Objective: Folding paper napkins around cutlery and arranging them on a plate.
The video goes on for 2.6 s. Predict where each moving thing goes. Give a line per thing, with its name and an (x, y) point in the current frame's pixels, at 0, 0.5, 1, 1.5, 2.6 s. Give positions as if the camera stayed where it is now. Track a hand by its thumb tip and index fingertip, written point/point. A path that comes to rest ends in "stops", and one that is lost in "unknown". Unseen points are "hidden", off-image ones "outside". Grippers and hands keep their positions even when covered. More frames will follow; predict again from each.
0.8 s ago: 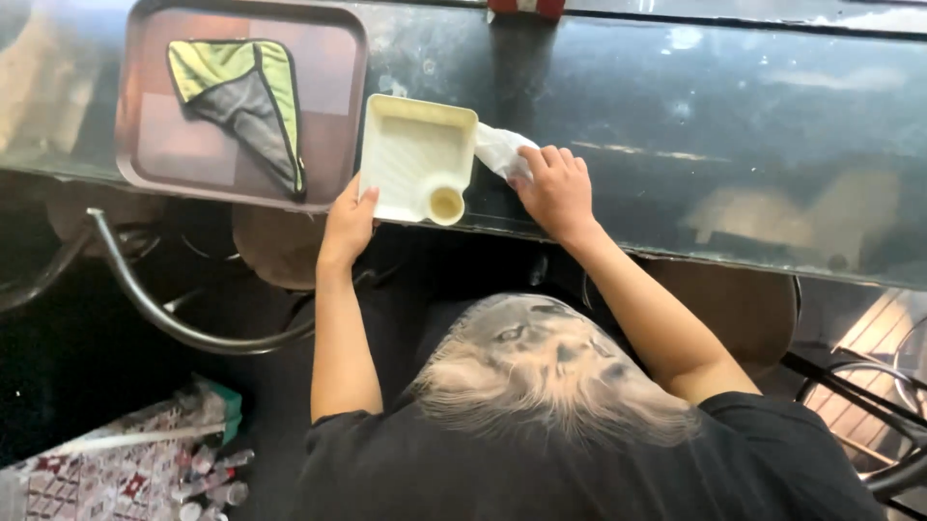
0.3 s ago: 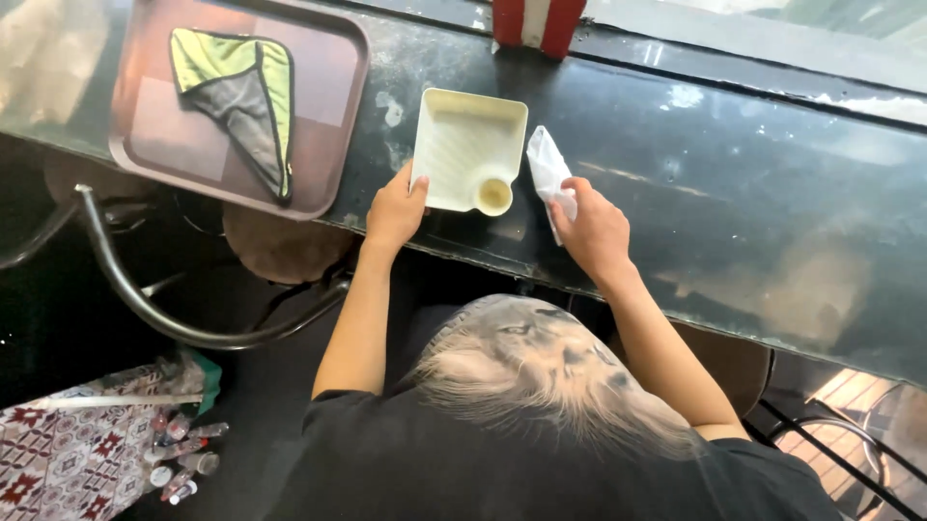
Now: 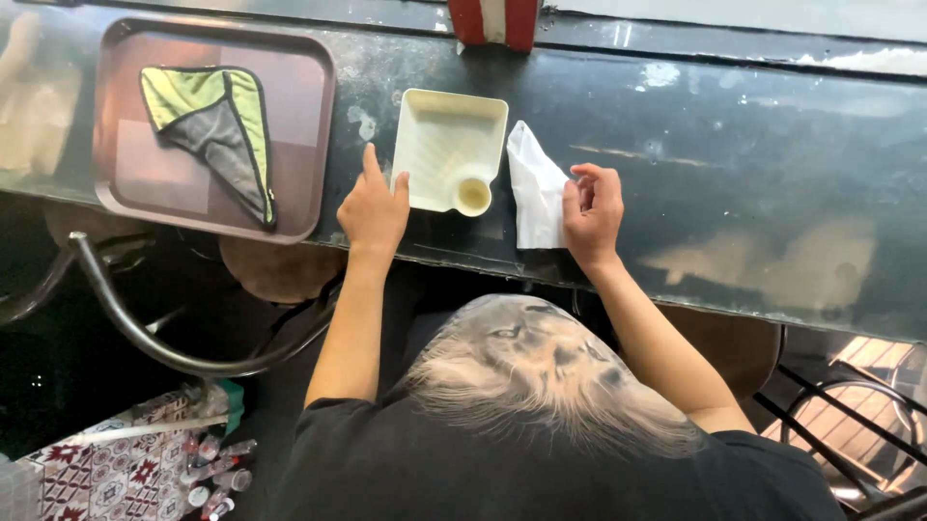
white paper napkin: (537, 188) (525, 182) (513, 190) (512, 187) (525, 190)
metal cutlery: hidden hidden (519, 217) (519, 217) (520, 198)
left hand: (409, 180)/(378, 151) (504, 231)/(514, 187) (475, 215)/(487, 200) (473, 210)/(487, 192) (477, 202)/(486, 158)
right hand: (568, 185)/(575, 172) (512, 212)/(531, 184) (533, 197)/(530, 180) (529, 200)/(531, 182) (521, 210)/(527, 197)

